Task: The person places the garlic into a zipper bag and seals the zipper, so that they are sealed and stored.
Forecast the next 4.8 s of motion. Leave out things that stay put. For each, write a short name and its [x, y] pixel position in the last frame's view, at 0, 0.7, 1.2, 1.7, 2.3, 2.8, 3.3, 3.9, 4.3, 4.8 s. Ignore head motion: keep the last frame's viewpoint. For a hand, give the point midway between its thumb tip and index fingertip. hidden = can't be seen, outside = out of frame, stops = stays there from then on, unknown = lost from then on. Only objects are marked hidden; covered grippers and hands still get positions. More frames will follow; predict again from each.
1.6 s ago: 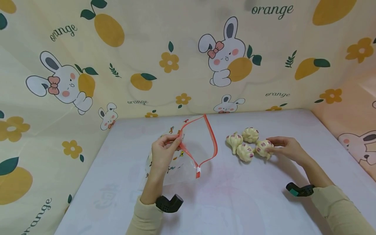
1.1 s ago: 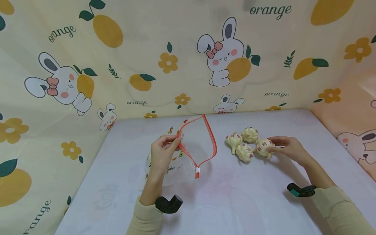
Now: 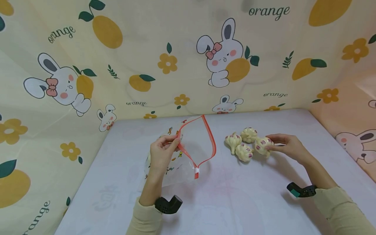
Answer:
garlic bulb: [264, 146] [262, 144] [258, 143] [255, 142] [252, 140] [249, 139] [246, 139] [243, 137] [242, 137] [240, 137]
right hand: [269, 142] [267, 141] [264, 139] [261, 138] [257, 136] [255, 137] [251, 136] [249, 135] [247, 134] [245, 134]

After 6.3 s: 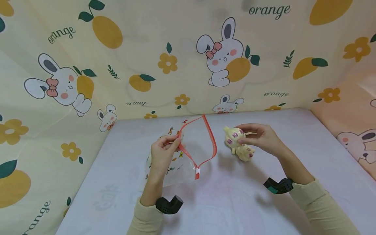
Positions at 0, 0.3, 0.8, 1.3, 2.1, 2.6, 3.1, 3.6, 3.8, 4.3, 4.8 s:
garlic bulb: [236, 137] [233, 137] [229, 138] [223, 139] [218, 142] [215, 143] [200, 152] hidden hidden hidden hidden
right hand: [241, 135] [239, 135] [234, 136] [230, 137] [224, 139] [221, 141] [219, 141] [224, 143] [229, 143] [237, 144] [244, 144]

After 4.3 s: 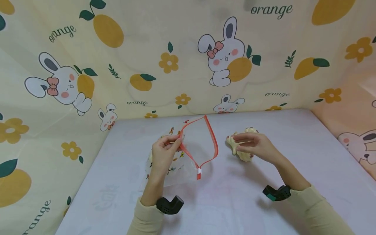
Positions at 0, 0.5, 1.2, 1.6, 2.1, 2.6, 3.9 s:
right hand: [238, 144] [245, 144] [249, 148] [250, 148] [250, 148] stops

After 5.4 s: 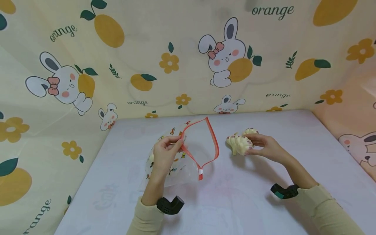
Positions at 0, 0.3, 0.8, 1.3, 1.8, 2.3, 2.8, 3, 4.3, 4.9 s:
garlic bulb: [243, 146] [242, 145] [238, 143] [235, 142] [233, 140] [231, 140] [229, 141] [228, 141] [222, 142] [218, 144]
right hand: [248, 144] [247, 143] [244, 142] [240, 141] [238, 140] [236, 139] [234, 140] [233, 140] [228, 142] [224, 142]

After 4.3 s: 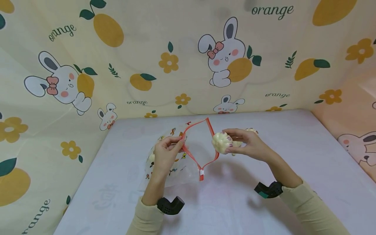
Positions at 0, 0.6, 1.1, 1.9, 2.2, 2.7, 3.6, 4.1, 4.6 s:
garlic bulb: [222, 142] [218, 144] [216, 145] [212, 147] [211, 147] [211, 148] hidden hidden hidden
right hand: [228, 141] [223, 142] [222, 143] [217, 146] [216, 147] [216, 147] [219, 147] [226, 146] [233, 141]

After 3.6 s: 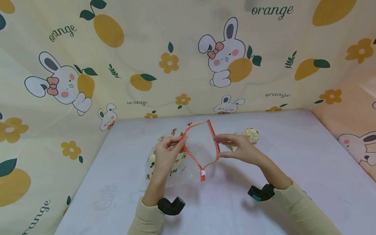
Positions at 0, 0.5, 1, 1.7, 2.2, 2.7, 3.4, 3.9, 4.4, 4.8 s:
right hand: [219, 147] [226, 146] [234, 142] [243, 136] [246, 134] [249, 132] [254, 130] [254, 130] [254, 131] [253, 133]

